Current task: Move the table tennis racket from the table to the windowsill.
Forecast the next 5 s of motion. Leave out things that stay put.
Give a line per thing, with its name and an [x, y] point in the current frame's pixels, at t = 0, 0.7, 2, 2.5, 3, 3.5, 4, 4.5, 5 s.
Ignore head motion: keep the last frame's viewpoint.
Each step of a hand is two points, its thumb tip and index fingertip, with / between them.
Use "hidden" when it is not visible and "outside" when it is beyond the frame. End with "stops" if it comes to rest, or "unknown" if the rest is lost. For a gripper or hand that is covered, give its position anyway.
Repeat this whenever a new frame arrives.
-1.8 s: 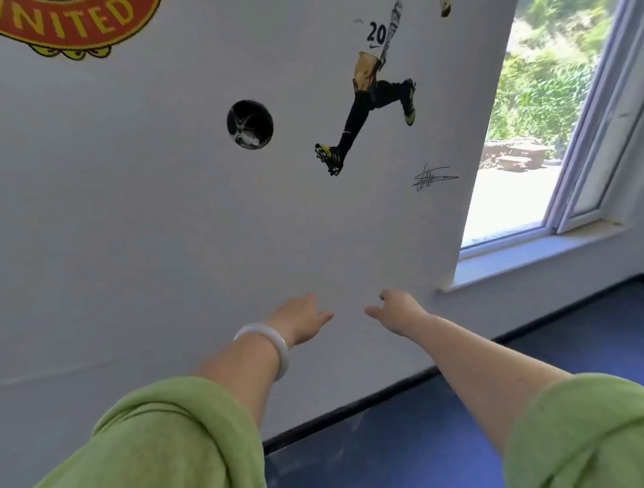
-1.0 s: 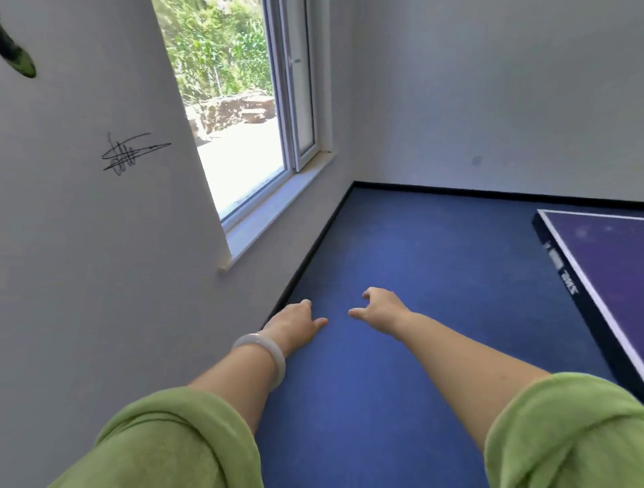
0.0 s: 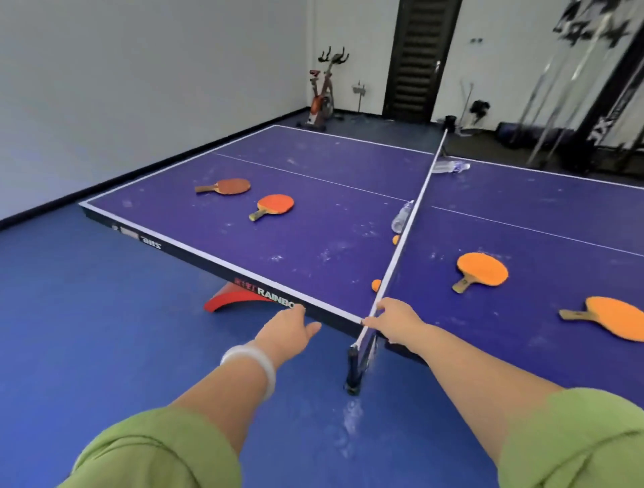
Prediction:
orange table tennis racket: [614, 317] [614, 317] [630, 300] [599, 289] [593, 295] [551, 279] [528, 271] [501, 239] [432, 215]
orange table tennis racket: [481, 270] [481, 270] [481, 270] [481, 270] [481, 270] [481, 269] [475, 272] [454, 258] [380, 240]
left hand: [315, 322]/[300, 315] [448, 299]/[434, 292] [539, 310]/[525, 287] [540, 312]/[527, 285] [536, 311]/[525, 288] [486, 280]/[468, 268] [472, 285]/[467, 282] [464, 275]/[462, 273] [404, 268]/[403, 267]
right hand: [363, 319]/[377, 313] [493, 316]/[509, 316] [574, 302]/[609, 321] [586, 319]/[607, 324] [585, 327]/[590, 332] [543, 305]/[549, 316] [523, 298]/[530, 309] [504, 271]/[516, 279] [439, 250]/[454, 253]

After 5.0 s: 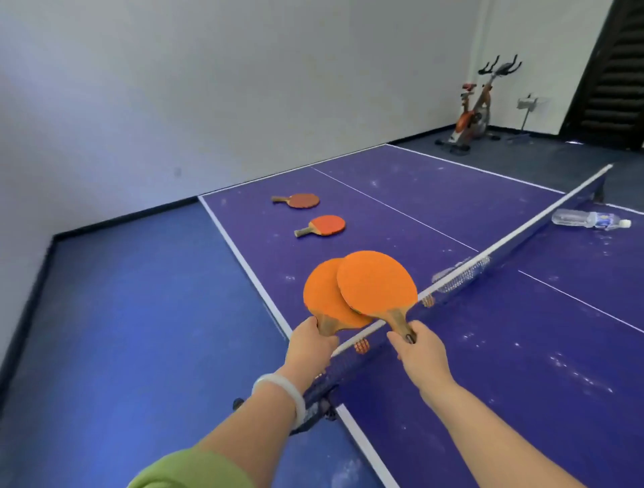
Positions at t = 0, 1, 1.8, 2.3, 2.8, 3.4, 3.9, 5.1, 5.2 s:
orange table tennis racket: [377, 287] outside outside outside outside outside outside outside outside
orange table tennis racket: [328, 297] outside outside outside outside outside outside outside outside
left hand: [332, 340]/[325, 338] outside outside outside outside outside outside outside outside
right hand: [391, 335]/[405, 347] outside/[10, 357] outside outside outside outside outside outside outside

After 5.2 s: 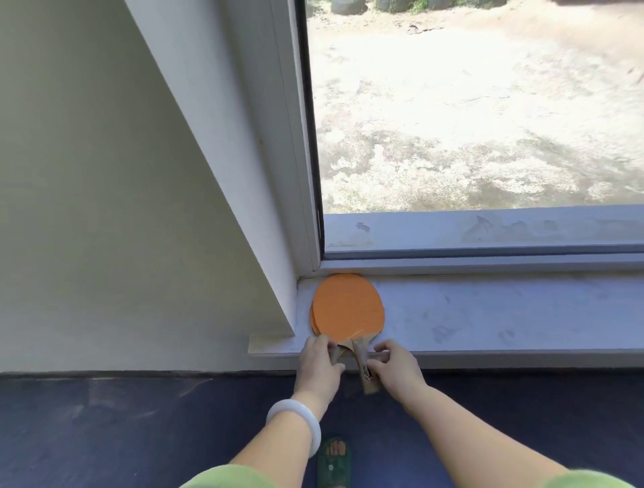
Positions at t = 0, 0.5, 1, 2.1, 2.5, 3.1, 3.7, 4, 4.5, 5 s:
left hand: [340, 362]/[336, 348] [481, 362]/[475, 334] outside unknown
right hand: [369, 361]/[373, 351] [545, 404]/[555, 388] outside unknown

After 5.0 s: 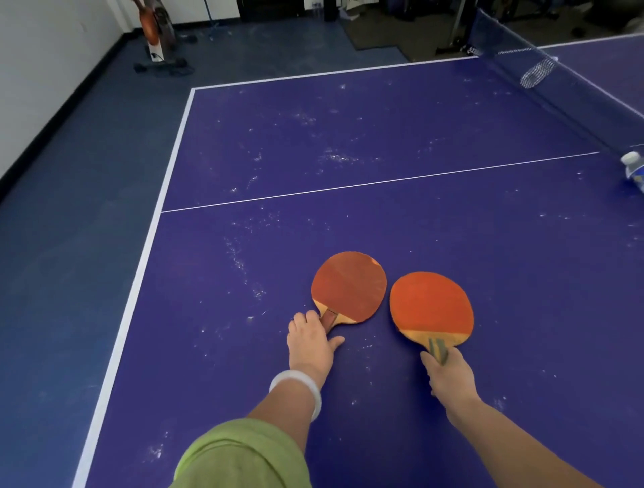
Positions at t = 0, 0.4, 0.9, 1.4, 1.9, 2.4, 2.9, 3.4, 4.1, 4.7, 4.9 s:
bright red table tennis racket: [432, 312] [437, 325] [526, 394] outside hidden hidden hidden hidden hidden hidden hidden
dark red table tennis racket: [348, 289] [350, 298] [415, 329] outside hidden hidden hidden hidden hidden hidden hidden
left hand: [341, 332]/[317, 319] [333, 342]/[322, 339] [403, 383]/[383, 382] outside unknown
right hand: [425, 354]/[432, 362] [428, 373]/[437, 383] [511, 455]/[524, 477] outside unknown

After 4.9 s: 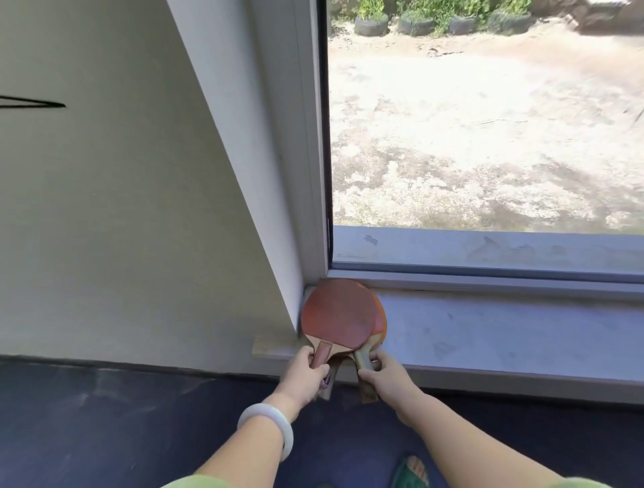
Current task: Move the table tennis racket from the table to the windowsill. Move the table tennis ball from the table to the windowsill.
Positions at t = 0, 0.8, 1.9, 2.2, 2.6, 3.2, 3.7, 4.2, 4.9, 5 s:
bright red table tennis racket: [377, 324] [364, 365] hidden hidden hidden hidden hidden hidden hidden hidden
dark red table tennis racket: [338, 315] [351, 320] [355, 313] stops
left hand: [326, 366]/[321, 360] [337, 369]/[330, 358] [183, 439]/[174, 424] outside unknown
right hand: [361, 372]/[362, 360] [369, 380]/[372, 369] [261, 402]/[254, 408] outside unknown

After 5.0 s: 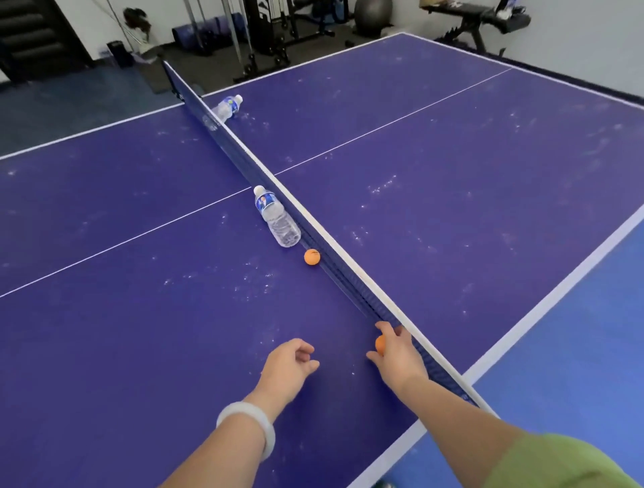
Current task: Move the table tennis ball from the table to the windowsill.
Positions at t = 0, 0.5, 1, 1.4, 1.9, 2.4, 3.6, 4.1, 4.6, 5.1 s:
orange table tennis ball: [381, 344] [372, 328] [354, 299] [352, 304] [386, 334] outside hidden hidden hidden hidden
orange table tennis ball: [312, 257] [312, 257] [312, 257] [313, 288] [340, 324] outside hidden hidden hidden hidden
left hand: [314, 362]/[312, 353] [313, 308]/[310, 299] [324, 276]/[314, 243] [317, 291]/[315, 283] [349, 330]/[348, 326] outside unknown
right hand: [370, 349]/[379, 321] [360, 332]/[366, 322] [342, 304]/[347, 299] [337, 307]/[347, 301] [364, 334]/[375, 325] outside unknown

